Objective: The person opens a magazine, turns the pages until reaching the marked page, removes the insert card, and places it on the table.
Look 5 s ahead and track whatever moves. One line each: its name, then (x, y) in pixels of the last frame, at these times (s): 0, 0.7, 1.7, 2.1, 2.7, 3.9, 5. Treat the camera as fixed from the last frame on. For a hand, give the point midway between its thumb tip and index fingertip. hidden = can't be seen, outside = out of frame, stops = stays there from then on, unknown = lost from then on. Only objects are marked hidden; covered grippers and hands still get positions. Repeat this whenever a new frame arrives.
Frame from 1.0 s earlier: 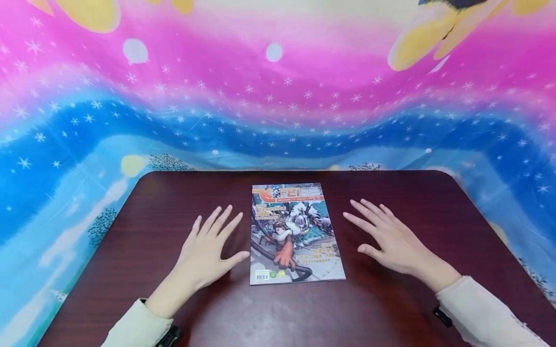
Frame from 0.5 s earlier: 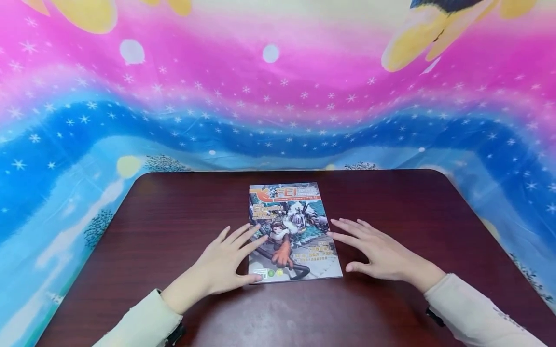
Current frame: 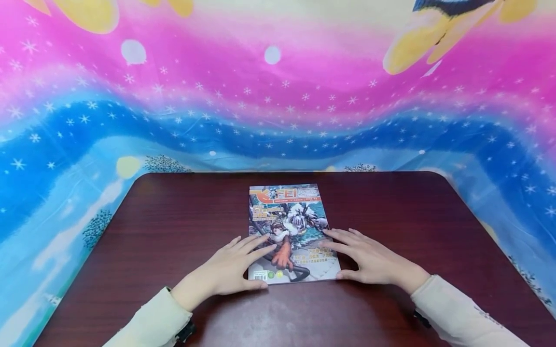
illustrated magazine: (290, 232) (290, 232) (291, 228) (291, 229) (289, 231) (261, 229) (250, 231)
right hand: (331, 261) (329, 259) (321, 239) (324, 229) (335, 231) (329, 251) (330, 262)

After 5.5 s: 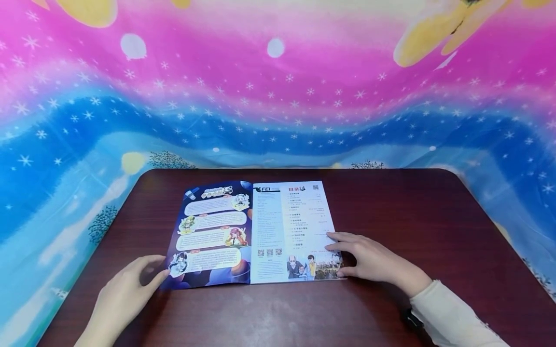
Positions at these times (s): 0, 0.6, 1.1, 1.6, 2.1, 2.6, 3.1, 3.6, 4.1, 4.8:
left hand: (169, 267) (200, 264) (204, 269) (204, 269) (217, 260) (279, 249) (301, 232) (298, 228) (266, 221) (196, 233)
right hand: (334, 263) (335, 262) (335, 260) (332, 251) (325, 238) (311, 228) (299, 223) (300, 220) (313, 214) (326, 239)

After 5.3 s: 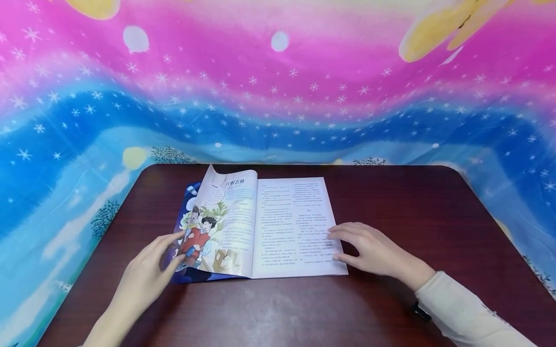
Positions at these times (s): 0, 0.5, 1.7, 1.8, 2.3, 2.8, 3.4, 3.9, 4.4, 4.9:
left hand: (185, 246) (180, 250) (203, 261) (203, 261) (202, 262) (208, 254) (266, 250) (302, 246) (294, 236) (245, 227)
right hand: (334, 250) (339, 258) (339, 260) (338, 260) (336, 256) (333, 245) (321, 233) (313, 233) (316, 226) (327, 237)

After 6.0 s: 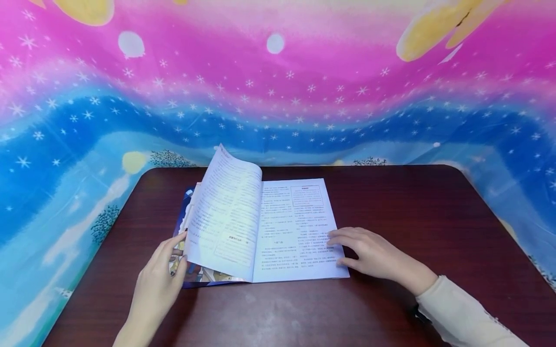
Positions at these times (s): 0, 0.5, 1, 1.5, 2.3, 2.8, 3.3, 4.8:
left hand: (186, 247) (176, 253) (189, 263) (198, 266) (204, 269) (203, 269) (227, 260) (309, 240)
right hand: (336, 256) (339, 259) (338, 259) (339, 259) (349, 264) (348, 256) (340, 238) (322, 230)

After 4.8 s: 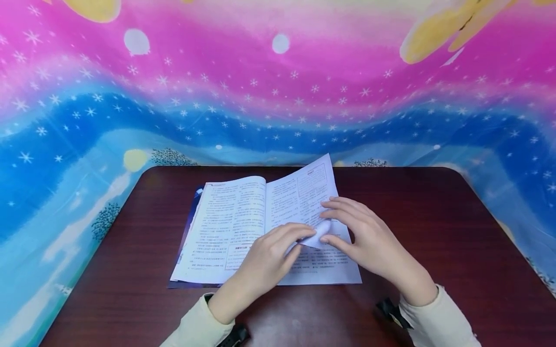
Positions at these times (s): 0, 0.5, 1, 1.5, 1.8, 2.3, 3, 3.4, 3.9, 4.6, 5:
left hand: (311, 239) (272, 229) (223, 230) (199, 243) (193, 250) (186, 258) (208, 257) (216, 264) stops
right hand: (325, 230) (336, 230) (342, 243) (349, 254) (349, 259) (352, 264) (351, 264) (351, 264) (348, 261) (344, 247) (340, 239)

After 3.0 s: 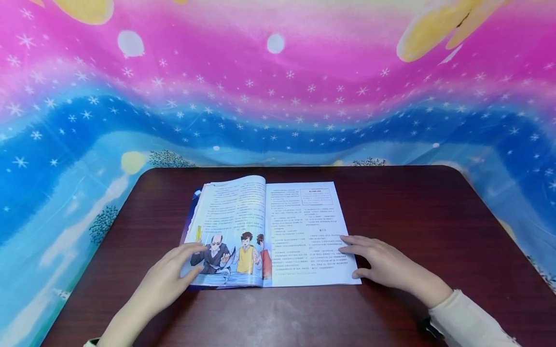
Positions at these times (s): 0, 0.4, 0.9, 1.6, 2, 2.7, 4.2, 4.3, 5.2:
left hand: (206, 259) (214, 266) (213, 267) (213, 270) (213, 270) (252, 260) (297, 235) (293, 234) (217, 228)
right hand: (350, 264) (350, 264) (348, 261) (343, 248) (338, 240) (323, 231) (304, 228) (305, 225) (328, 238)

